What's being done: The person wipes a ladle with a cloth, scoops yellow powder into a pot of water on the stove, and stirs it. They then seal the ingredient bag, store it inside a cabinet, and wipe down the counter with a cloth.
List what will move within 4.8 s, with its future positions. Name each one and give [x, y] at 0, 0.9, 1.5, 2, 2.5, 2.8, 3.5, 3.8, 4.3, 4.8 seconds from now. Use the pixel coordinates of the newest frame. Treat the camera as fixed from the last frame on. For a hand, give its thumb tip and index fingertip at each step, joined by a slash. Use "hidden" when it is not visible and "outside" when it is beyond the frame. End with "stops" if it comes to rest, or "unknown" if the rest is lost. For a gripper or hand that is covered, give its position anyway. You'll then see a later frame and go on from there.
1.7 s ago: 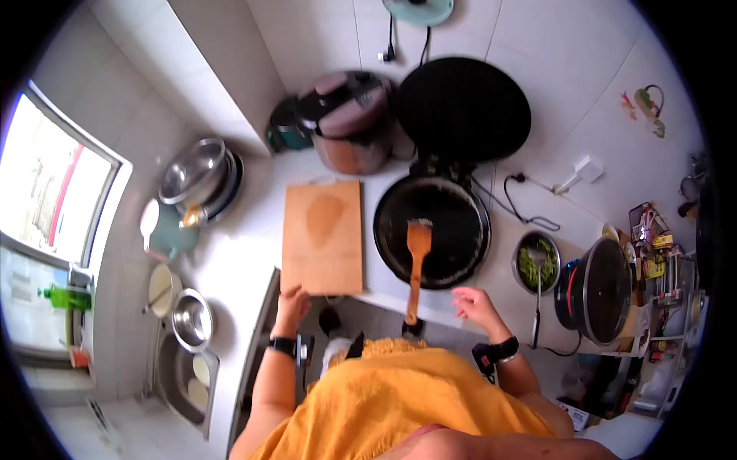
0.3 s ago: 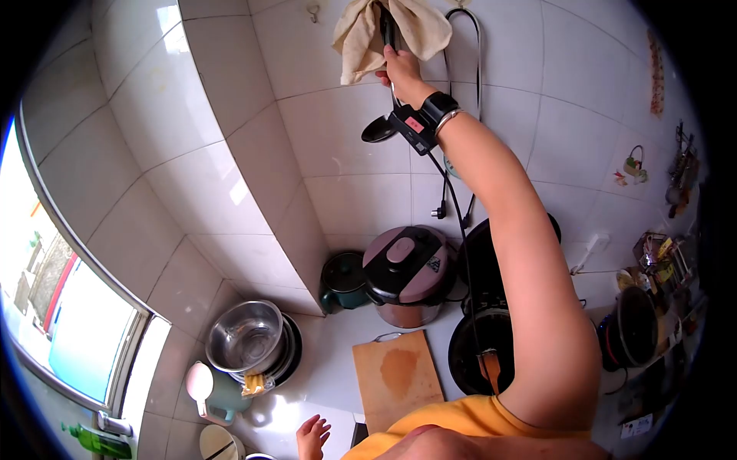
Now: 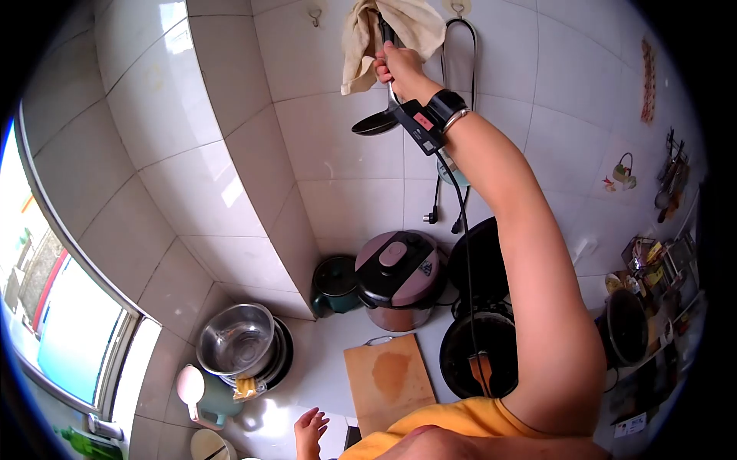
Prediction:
metal ladle with black handle: [389, 90] [393, 83] [369, 42] [345, 38] [330, 352] [317, 386] [310, 395] [302, 396] [306, 394] [299, 342]
beige cloth: [382, 32] [382, 32] [382, 32] [382, 32] [382, 32] [382, 32] [354, 126] [349, 46] [378, 59] [310, 253]
left hand: [318, 414]/[316, 409] [341, 388]/[340, 380] [343, 391]/[342, 384] [342, 396]/[342, 390] [308, 356]/[303, 328] [302, 370]/[308, 359] [297, 379]/[303, 370] [288, 381]/[293, 372] [289, 378]/[293, 370] [319, 342]/[320, 320]
right hand: [385, 41]/[378, 56] [390, 45]/[378, 53] [373, 29]/[368, 36] [361, 6]/[352, 17] [334, 365]/[324, 343] [389, 256]/[369, 220] [368, 74]/[355, 72] outside outside [306, 228]/[296, 226]

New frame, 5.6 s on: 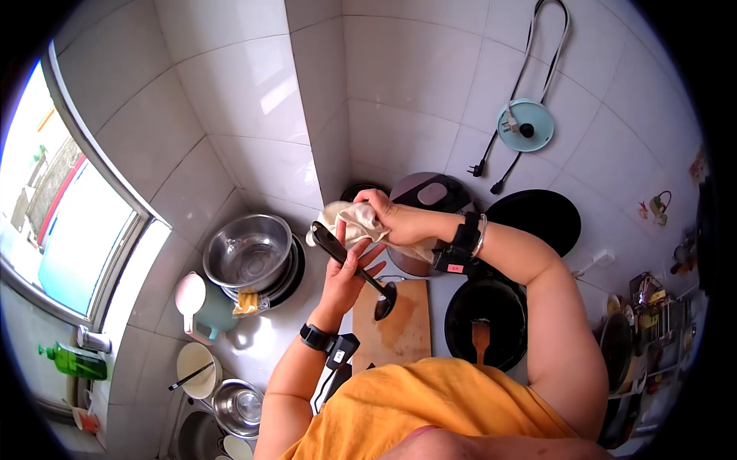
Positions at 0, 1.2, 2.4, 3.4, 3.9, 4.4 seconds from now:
metal ladle with black handle: [359, 269] [325, 302] [318, 332] [450, 365] [570, 442] [614, 434]
beige cloth: [359, 223] outside outside outside [499, 5] [499, 5]
left hand: [351, 251]/[340, 223] [317, 279]/[318, 261] [307, 311]/[307, 290] [405, 389]/[397, 352] [508, 426]/[508, 417] [587, 403]/[590, 394]
right hand: [377, 230]/[358, 198] outside [475, 10]/outside [476, 377]/[474, 372] [587, 456]/[582, 457] [619, 452]/[616, 451]

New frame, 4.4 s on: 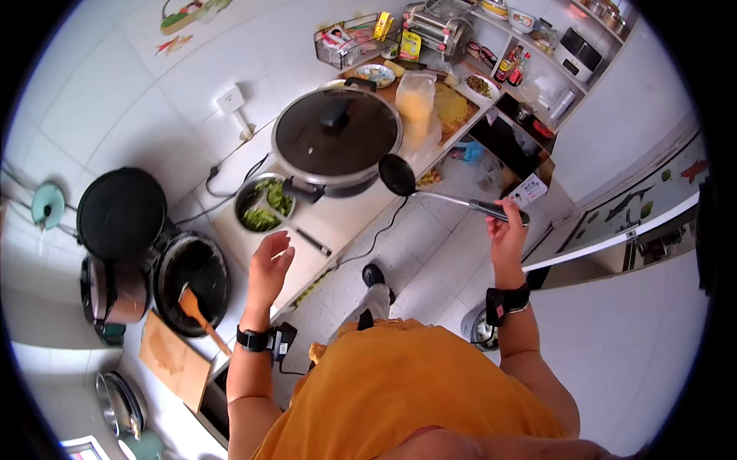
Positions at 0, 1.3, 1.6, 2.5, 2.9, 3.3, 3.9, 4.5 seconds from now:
metal ladle with black handle: [449, 199] [453, 74] [447, 72] [449, 77] [453, 68] [452, 65] [411, 69] [388, 80]
glass pot lid with black knob: [336, 132] [336, 132] [336, 132] [343, 128] [342, 121] [292, 108] [266, 191] [267, 232]
left hand: [291, 250]/[286, 235] [375, 96]/[362, 90] [357, 102]/[341, 94] [348, 118]/[324, 107] [340, 105]/[322, 101] [303, 98]/[298, 96] [296, 170]/[275, 170] [281, 208]/[264, 210]
right hand: [508, 202]/[501, 206] [466, 83]/[467, 80] [459, 64]/[457, 66] [466, 60]/[464, 65] [474, 53]/[471, 57] [474, 45]/[472, 50] [424, 53]/[424, 57] [402, 81]/[402, 77]

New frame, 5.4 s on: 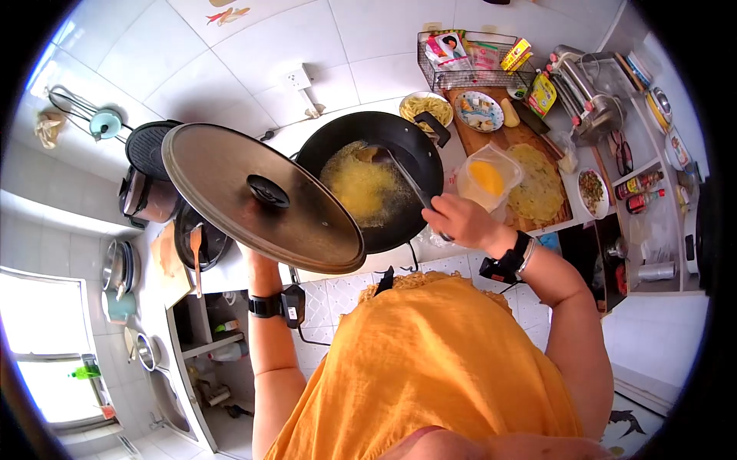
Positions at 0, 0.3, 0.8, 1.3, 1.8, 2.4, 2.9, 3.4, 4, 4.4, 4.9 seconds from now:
metal ladle with black handle: [405, 179] [431, 170] [545, 167] [526, 192] [521, 194] [530, 192] [551, 178] [434, 175] [403, 170] [381, 196] [417, 179]
glass pot lid with black knob: [264, 198] [266, 200] [262, 204] [269, 201] [272, 200] [274, 195] [282, 191] [253, 218] [240, 233] [250, 218] [257, 213]
left hand: [252, 204]/[253, 193] [254, 202]/[257, 188] [259, 204]/[263, 191] [263, 204]/[269, 191] [263, 201]/[270, 186] [266, 194]/[276, 179] [276, 193]/[280, 180] [269, 230]/[261, 215] [262, 234]/[244, 222] [269, 231]/[249, 217] [267, 224]/[255, 210]
right hand: [440, 221]/[431, 211] [475, 162]/[471, 165] [594, 171]/[587, 171] [538, 219]/[541, 213] [545, 195]/[543, 195] [570, 188]/[566, 191] [603, 171]/[597, 175] [454, 179]/[456, 176] [413, 187]/[415, 181] [397, 208]/[396, 202] [441, 210]/[431, 202]

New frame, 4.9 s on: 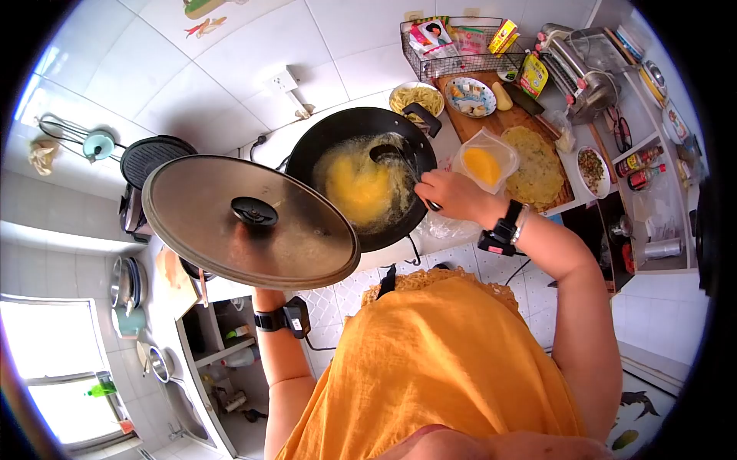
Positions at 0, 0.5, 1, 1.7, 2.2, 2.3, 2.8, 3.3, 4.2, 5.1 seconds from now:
metal ladle with black handle: [409, 172] [356, 187] [408, 203] [371, 186] [406, 210] [406, 210] [370, 176] [402, 178] [404, 200] [403, 215]
glass pot lid with black knob: [251, 221] [246, 210] [254, 200] [263, 190] [270, 185] [268, 186] [268, 193] [264, 196] [271, 189] [269, 188]
left hand: [262, 231]/[249, 218] [238, 216]/[243, 201] [238, 206]/[246, 193] [244, 199]/[250, 193] [251, 193]/[256, 186] [250, 195]/[255, 188] [252, 200]/[255, 193] [251, 203]/[252, 195] [260, 199]/[258, 187] [257, 198]/[256, 185]
right hand: [436, 202]/[425, 195] [380, 208]/[374, 201] [442, 233]/[435, 226] [409, 215]/[399, 211] [451, 242]/[443, 238] [450, 241]/[443, 237] [408, 206]/[400, 204] [424, 206]/[422, 198] [449, 238]/[441, 235] [452, 219]/[423, 228]

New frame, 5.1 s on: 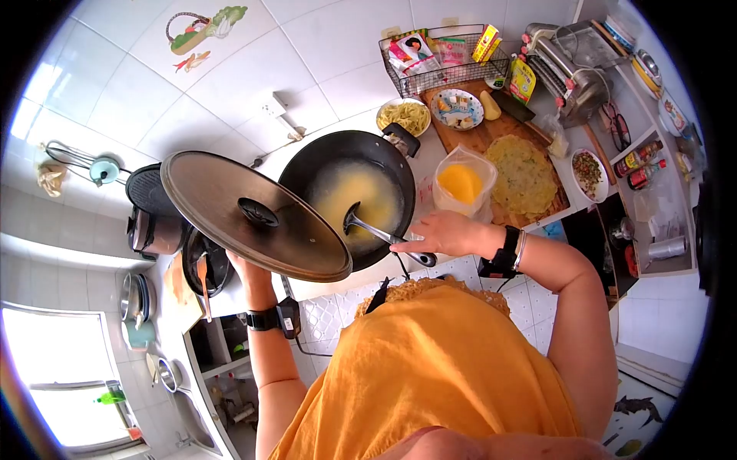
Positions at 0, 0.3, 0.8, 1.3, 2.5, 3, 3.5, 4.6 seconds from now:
glass pot lid with black knob: [256, 215] [254, 214] [249, 215] [267, 212] hidden hidden [273, 217] [263, 230]
wooden ladle: hidden hidden outside outside [485, 197] [497, 171] [502, 161] [356, 185]
left hand: [245, 226]/[244, 213] [240, 225]/[241, 212] [236, 231]/[232, 219] [253, 238]/[246, 228] unknown
right hand: [427, 239]/[395, 250] [434, 226]/[410, 221] outside outside [490, 212]/[488, 206] [507, 152]/[504, 156] [517, 140]/[513, 146] [388, 200]/[382, 196]

